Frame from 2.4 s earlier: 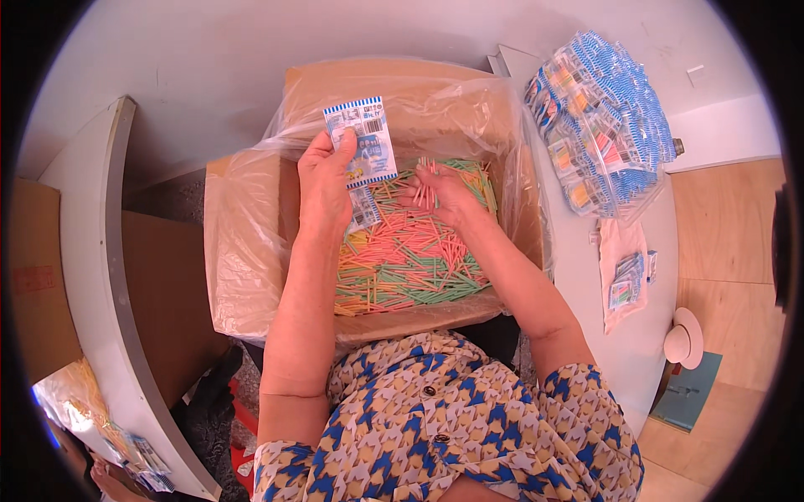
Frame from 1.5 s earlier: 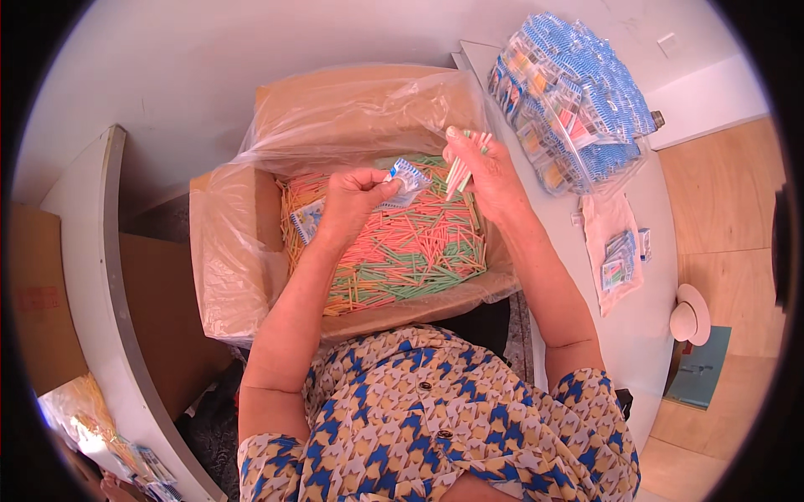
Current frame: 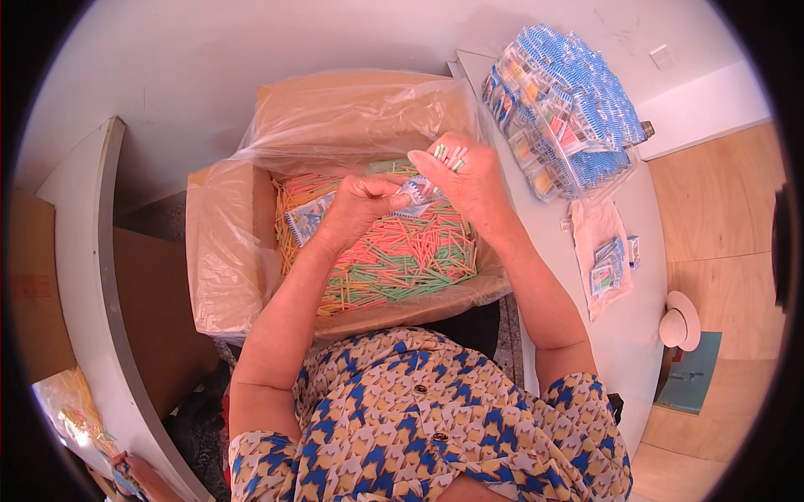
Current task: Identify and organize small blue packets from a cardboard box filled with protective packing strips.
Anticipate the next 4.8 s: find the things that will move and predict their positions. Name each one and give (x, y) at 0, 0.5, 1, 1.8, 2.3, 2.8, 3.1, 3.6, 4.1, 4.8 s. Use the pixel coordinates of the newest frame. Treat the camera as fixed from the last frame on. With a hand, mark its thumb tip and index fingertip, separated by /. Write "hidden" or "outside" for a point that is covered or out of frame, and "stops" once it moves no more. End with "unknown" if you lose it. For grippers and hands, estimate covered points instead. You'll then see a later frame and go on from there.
small blue-striped packet: (416, 195) (414, 189) (360, 154) (364, 150) (392, 173) (397, 170) (399, 173) (401, 180) (402, 176) (426, 198)
bunch of pink and green sticks: (445, 161) (410, 185) (359, 165) (364, 161) hidden hidden hidden hidden hidden (424, 210)
small bunch of yellow and green sticks: hidden hidden hidden (406, 177) (445, 151) (444, 159) (454, 153) (444, 173) (442, 158) hidden
left hand: (408, 199)/(416, 192) (406, 195)/(414, 193) (352, 151)/(364, 153) (353, 149)/(364, 148) (382, 180)/(388, 172) (388, 178)/(394, 177) (391, 179)/(397, 176) (393, 185)/(399, 180) (391, 178)/(399, 180) (411, 189)/(423, 193)
right hand: (416, 162)/(429, 172) (417, 184)/(424, 159) (410, 183)/(410, 180) (407, 191)/(411, 185) (457, 138)/(449, 140) (439, 162)/(442, 147) (452, 153)/(455, 140) (435, 175)/(435, 163) (453, 156)/(445, 150) (447, 184)/(443, 170)

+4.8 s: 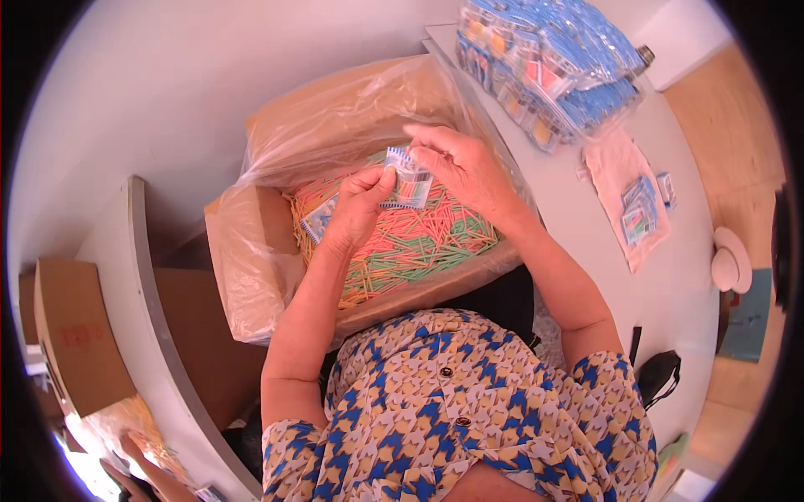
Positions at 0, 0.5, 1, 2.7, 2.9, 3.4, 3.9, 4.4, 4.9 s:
small blue-striped packet: (407, 179) (615, 213) (633, 199) (625, 227) stops
small blue-striped packet: (320, 220) (320, 220) (331, 214) (344, 166) (345, 165) (334, 172) (330, 173) (331, 175) (364, 188)
bunch of green and yellow sticks: hidden hidden hidden hidden hidden (415, 193) (395, 172) (385, 170) (392, 131)
left hand: (392, 175)/(407, 176) (315, 222)/(314, 202) (324, 231)/(306, 196) (328, 169)/(336, 170) (329, 170)/(338, 172) (320, 174)/(330, 180) (318, 173)/(329, 174) (319, 174)/(331, 172) (349, 186)/(357, 185)
right hand: (418, 160)/(412, 148) (622, 205)/(625, 195) (627, 209)/(632, 194) (391, 275)/(389, 261) (398, 270)/(394, 257) (405, 189)/(407, 199) (381, 159)/(383, 165) (362, 153)/(368, 161) (393, 85)/(391, 118)

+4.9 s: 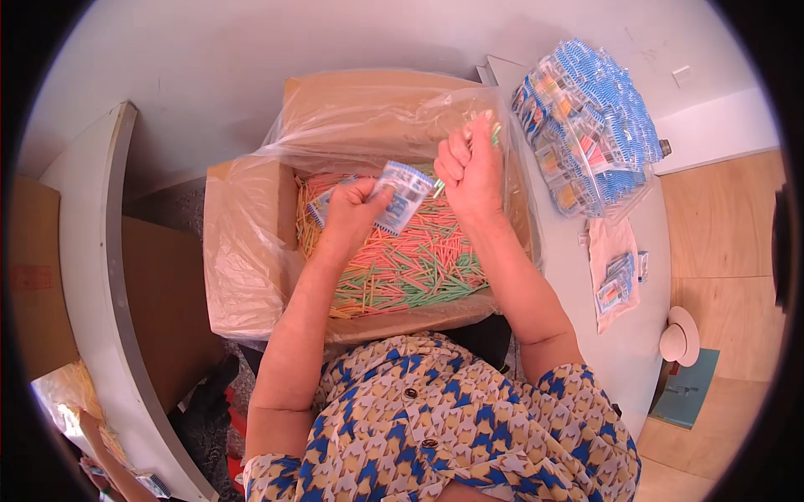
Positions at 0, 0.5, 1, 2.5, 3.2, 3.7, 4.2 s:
small blue-striped packet: (401, 197) (422, 197) (426, 204) (412, 190) (393, 178) (395, 182) (420, 194)
bunch of green and yellow sticks: (465, 158) (475, 164) (473, 156) (477, 173) (451, 184) (434, 186) (479, 174)
left hand: (390, 191)/(397, 192) (409, 207)/(412, 200) (416, 215)/(418, 208) (404, 197)/(410, 196) (386, 177)/(394, 184) (386, 181)/(394, 183) (410, 205)/(417, 200)
right hand: (484, 114)/(469, 145) (494, 112)/(474, 143) (473, 119)/(463, 152) (488, 133)/(468, 168) (433, 179)/(444, 192) (420, 160)/(417, 175) (463, 147)/(465, 169)

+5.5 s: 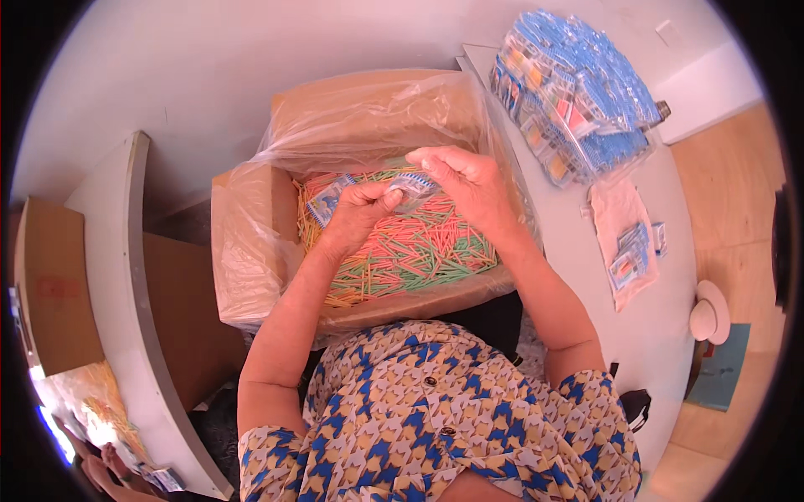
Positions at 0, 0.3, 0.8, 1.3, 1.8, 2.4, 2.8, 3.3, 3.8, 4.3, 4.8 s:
small blue-striped packet: (411, 191) (438, 199) (502, 207) (529, 227) (534, 237) (544, 247) (628, 267) (624, 273) stops
small blue-striped packet: (328, 201) (328, 201) (328, 201) (328, 201) (328, 201) (328, 201) (331, 197) (335, 192) (336, 195) (375, 183) (369, 158)
bunch of green and yellow sticks: (417, 179) (451, 194) (505, 215) (529, 237) (537, 246) (545, 256) hidden hidden hidden hidden hidden
left hand: (403, 197)/(413, 195) (426, 190)/(441, 193) (491, 193)/(507, 198) (523, 210)/(533, 222) (535, 223)/(544, 230) (538, 228)/(543, 235) (368, 192)/(369, 172) (336, 210)/(318, 177) (319, 195)/(319, 184) (370, 180)/(371, 184) (355, 156)/(356, 163)
right hand: (423, 174)/(414, 165) (484, 152)/(456, 148) (552, 185)/(537, 163) (584, 200)/(571, 194) (569, 228)/(564, 228) (570, 248)/(577, 232) (640, 266)/(651, 255) (594, 234)/(595, 222) (428, 215)/(423, 201) (393, 184)/(396, 173) (417, 220)/(415, 203)

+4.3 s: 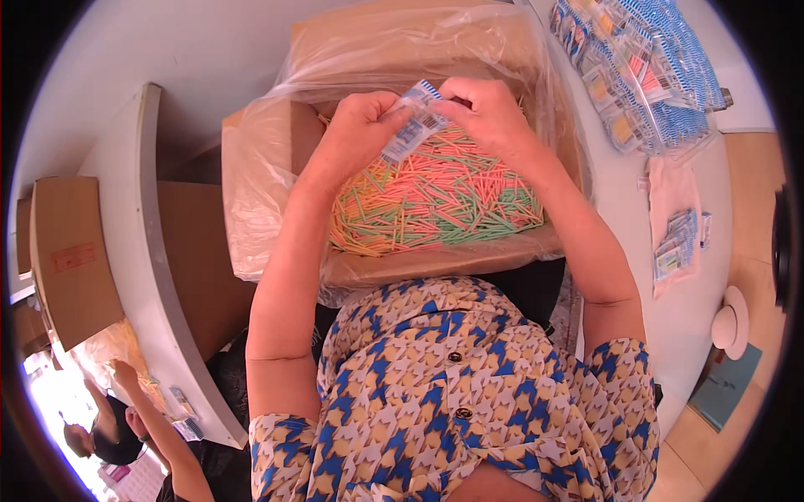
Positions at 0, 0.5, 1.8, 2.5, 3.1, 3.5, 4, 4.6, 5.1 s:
small blue-striped packet: (415, 120) (405, 92) (388, 84) (449, 132) (481, 170) (483, 187) (474, 147) (478, 150) (479, 151)
bunch of mostly pink sticks: hidden hidden (471, 124) (504, 83) (472, 124) (471, 127) (503, 202) (516, 141) (503, 136)
left hand: (409, 117)/(409, 121) (391, 88)/(391, 97) (373, 80)/(387, 81) (434, 116)/(446, 119) (473, 163)/(481, 164) (478, 175)/(480, 171) (460, 148)/(467, 144) (461, 153)/(472, 141) (464, 155)/(477, 145)
right hand: (436, 123)/(439, 110) (460, 164)/(459, 145) (456, 91)/(451, 94) (487, 60)/(486, 84) (462, 103)/(439, 110) (446, 125)/(463, 122) (493, 196)/(505, 199) (500, 105)/(519, 127) (488, 101)/(519, 117)

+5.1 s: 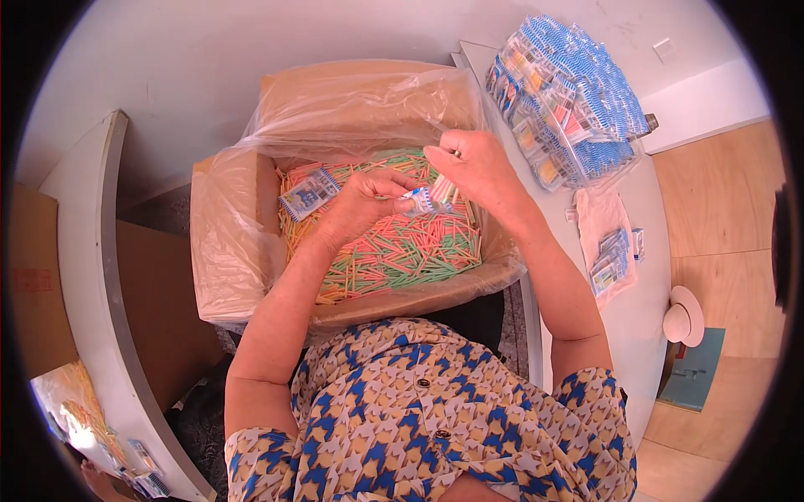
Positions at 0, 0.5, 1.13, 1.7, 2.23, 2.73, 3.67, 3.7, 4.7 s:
small blue-striped packet: (422, 201) (424, 196) (600, 269) stops
small blue-striped packet: (309, 193) (309, 193) (309, 193) (333, 200) (349, 179) (367, 155) (353, 149) (354, 149) (343, 149)
left hand: (410, 205)/(421, 196) (410, 201)/(412, 201) (316, 201)/(307, 164) (329, 197)/(328, 177) (332, 183)/(334, 173) (356, 153)/(354, 157) (343, 140)/(352, 144) (343, 140)/(353, 143) (334, 141)/(346, 138)
right hand: (432, 156)/(458, 168) (440, 187)/(449, 174) (609, 269)/(617, 258) (470, 212)/(472, 201) (383, 199)/(389, 193) (410, 264)/(419, 239) (417, 212)/(423, 199) (414, 210)/(418, 197) (402, 155)/(400, 158)

